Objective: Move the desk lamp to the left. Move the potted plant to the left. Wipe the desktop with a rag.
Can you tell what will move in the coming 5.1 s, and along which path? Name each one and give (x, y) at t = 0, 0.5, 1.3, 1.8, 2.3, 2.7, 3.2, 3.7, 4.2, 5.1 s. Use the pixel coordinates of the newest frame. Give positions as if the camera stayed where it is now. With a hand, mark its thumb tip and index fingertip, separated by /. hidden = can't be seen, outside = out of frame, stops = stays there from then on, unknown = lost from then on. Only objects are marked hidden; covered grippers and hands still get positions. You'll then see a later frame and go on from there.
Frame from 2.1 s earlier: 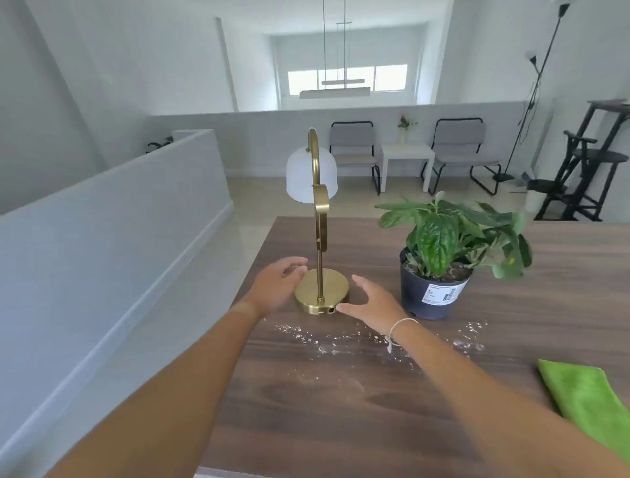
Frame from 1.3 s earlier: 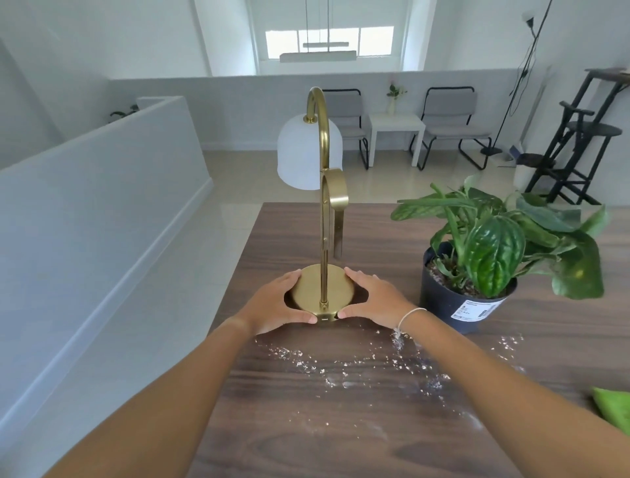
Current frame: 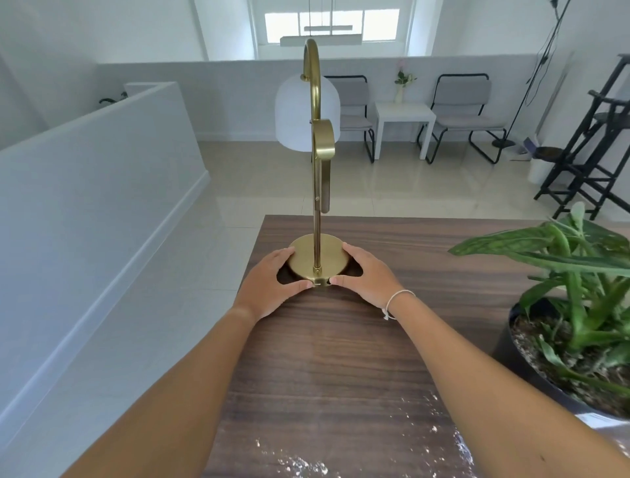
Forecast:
brass desk lamp with white shade: (318, 172) (316, 186) stops
leafy plant in dark pot with white label: (581, 330) (581, 330) (574, 333) (548, 296) (471, 221) (432, 197) stops
left hand: (310, 282)/(292, 245) (337, 317)/(331, 294) (565, 427)/(533, 349) (559, 381)/(519, 319) (480, 276)/(444, 239) (431, 243)/(403, 213) (429, 255)/(405, 223) (467, 314)/(418, 269) (447, 476)/(410, 399) outside
right hand: (331, 278)/(343, 241) (379, 345)/(382, 311) (615, 456)/outside (593, 384)/(612, 328) (501, 275)/(513, 238) (444, 242)/(463, 213) (443, 255)/(459, 221) (501, 311)/(503, 271) (616, 476)/(596, 409) outside

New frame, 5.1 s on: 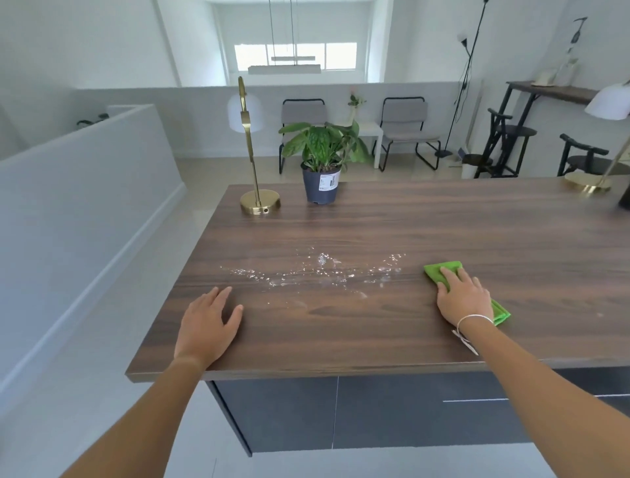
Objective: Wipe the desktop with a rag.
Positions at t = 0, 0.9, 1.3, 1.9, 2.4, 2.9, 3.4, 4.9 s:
folded green rag: (465, 292) (384, 255) (382, 275) (369, 257) (287, 261) (240, 255) (243, 254) (238, 238)
left hand: (238, 308)/(228, 289) (241, 306)/(230, 287) (242, 307)/(232, 288) (224, 298)/(215, 280) (205, 277)/(205, 261) (196, 271)/(199, 253) (188, 276)/(186, 260) (177, 281)/(176, 265)
right hand: (442, 284)/(445, 270) (364, 255)/(358, 243) (362, 280)/(349, 267) (353, 263)/(344, 250) (290, 279)/(277, 269) (243, 272)/(240, 260) (242, 259)/(243, 248) (240, 239)/(238, 231)

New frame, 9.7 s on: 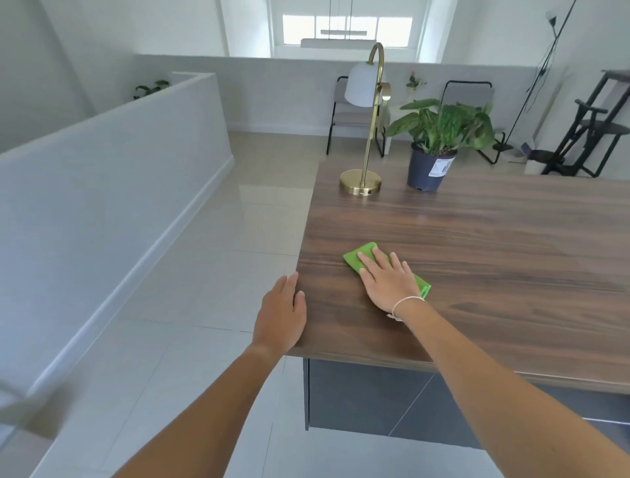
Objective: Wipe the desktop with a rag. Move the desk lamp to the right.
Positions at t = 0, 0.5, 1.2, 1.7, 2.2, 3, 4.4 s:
folded green rag: (385, 272) (376, 284) (334, 283) (362, 304) (418, 299) (601, 308) (586, 278)
left hand: (299, 290)/(298, 273) (399, 270)/(372, 252) (364, 275)/(330, 253) (402, 301)/(360, 269) (384, 270)/(368, 249) (402, 276)/(388, 253) (361, 206)/(350, 192)
right hand: (363, 269)/(361, 252) (442, 269)/(436, 251) (442, 267)/(435, 249) (438, 267)/(431, 248) (434, 252)/(422, 236) (564, 288)/(560, 266) (398, 199)/(408, 182)

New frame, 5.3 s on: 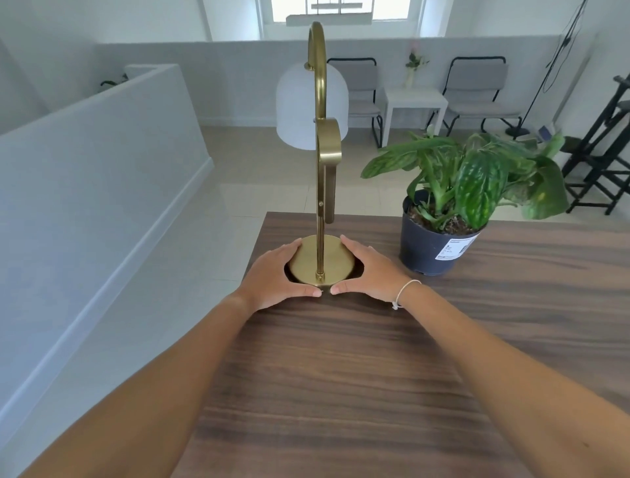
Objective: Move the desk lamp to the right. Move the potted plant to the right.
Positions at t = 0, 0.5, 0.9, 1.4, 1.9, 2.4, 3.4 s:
brass desk lamp with white shade: (322, 169) (322, 192) (334, 244) (338, 274) (330, 282) (321, 288) (321, 288)
left hand: (321, 293)/(301, 238) (326, 313)/(308, 255) (331, 378)/(311, 300) (332, 408)/(309, 321) (327, 406)/(309, 336) (405, 433)/(391, 429) (452, 257)/(412, 222)
right hand: (330, 289)/(341, 233) (334, 314)/(345, 250) (341, 376)/(353, 294) (344, 410)/(360, 317) (349, 413)/(363, 318) (481, 389)/(472, 312) (455, 262)/(462, 217)

